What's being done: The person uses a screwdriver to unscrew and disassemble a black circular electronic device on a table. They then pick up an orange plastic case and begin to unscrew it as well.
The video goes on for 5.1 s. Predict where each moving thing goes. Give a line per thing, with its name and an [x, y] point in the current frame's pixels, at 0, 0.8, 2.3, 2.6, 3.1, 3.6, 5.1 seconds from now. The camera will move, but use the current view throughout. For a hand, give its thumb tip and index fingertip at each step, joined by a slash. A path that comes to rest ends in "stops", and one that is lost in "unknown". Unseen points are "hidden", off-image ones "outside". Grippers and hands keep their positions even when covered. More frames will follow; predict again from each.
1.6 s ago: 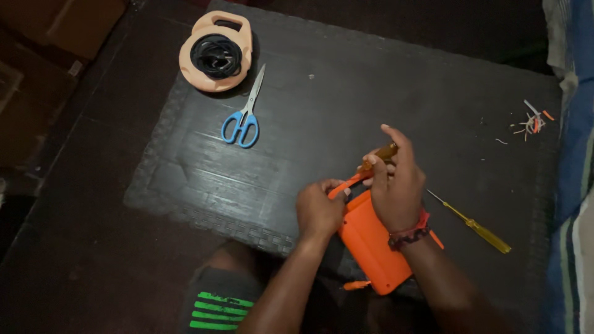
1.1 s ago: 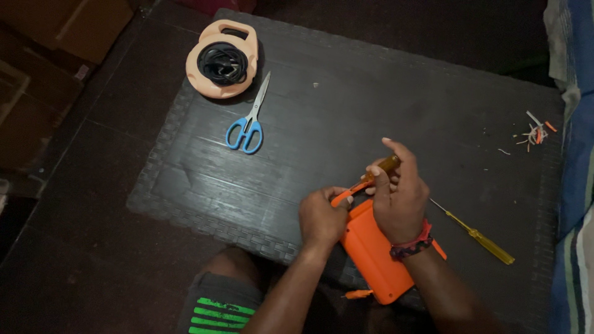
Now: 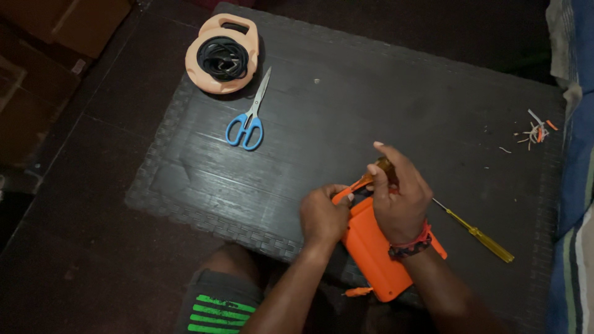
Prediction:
orange plastic case with plug: [380, 247] [383, 250] [384, 247] [384, 246] [396, 256] [406, 265] [393, 260]
amber-handled screwdriver: [377, 172] [365, 181] [375, 173] [369, 183] [375, 185] [380, 187] [390, 189]
left hand: [351, 192]/[347, 189] [351, 198]/[347, 194] [352, 196]/[348, 193] [354, 192]/[349, 185] [353, 194]/[354, 180] [353, 197]/[351, 186] [361, 207]/[358, 192]
right hand: [371, 162]/[379, 143] [361, 171]/[346, 157] [376, 170]/[376, 143] [360, 175]/[361, 156] [367, 171]/[366, 156] [375, 171]/[374, 156] [391, 176]/[396, 164]

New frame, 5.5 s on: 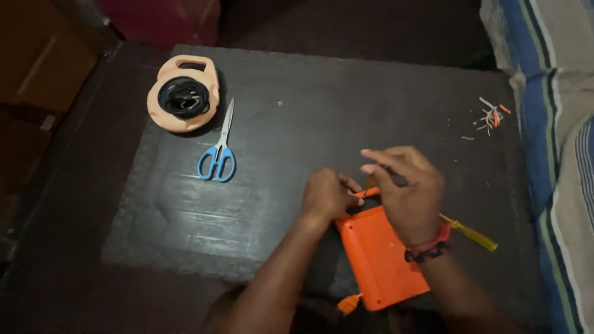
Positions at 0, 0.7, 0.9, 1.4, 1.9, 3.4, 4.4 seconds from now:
orange plastic case with plug: [382, 252] [391, 242] [391, 243] [377, 226] [378, 248] [378, 248] [371, 269]
amber-handled screwdriver: [373, 181] [405, 165] [409, 165] [401, 174] [398, 171] hidden [459, 239]
left hand: [359, 202]/[358, 193] [360, 192]/[366, 187] [357, 201]/[360, 195] [357, 177]/[350, 179] [373, 155]/[370, 171] [358, 179]/[359, 151] [348, 211]/[350, 194]
right hand: [373, 166]/[369, 151] [421, 140]/[415, 132] [430, 139]/[425, 129] [413, 147]/[404, 145] [375, 165]/[375, 160] [373, 165]/[373, 156] [457, 195]/[451, 185]

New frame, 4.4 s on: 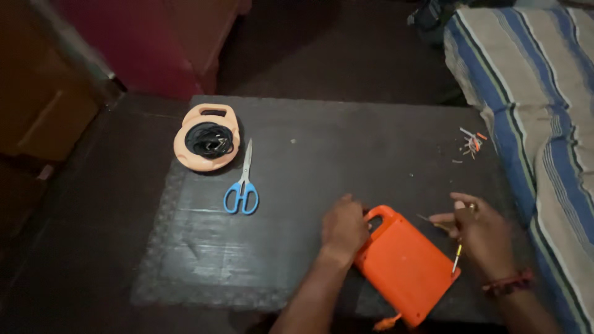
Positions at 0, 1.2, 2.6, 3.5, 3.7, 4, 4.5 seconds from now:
orange plastic case with plug: [403, 263] [373, 220] [377, 209] [379, 209] [375, 210] [371, 213] [367, 214]
amber-handled screwdriver: [462, 236] [405, 184] [412, 205] [432, 190] [426, 180] [392, 185] [379, 185]
left hand: [366, 224]/[365, 209] [350, 182]/[345, 192] [327, 174]/[324, 189] [338, 174]/[333, 190] [336, 177]/[331, 193] [335, 182]/[331, 199] [335, 184]/[333, 200]
right hand: [456, 199]/[448, 194] [407, 175]/[425, 159] [419, 191]/[424, 180] [440, 174]/[450, 159] [425, 170]/[440, 156] [391, 185]/[401, 168] [376, 185]/[383, 167]

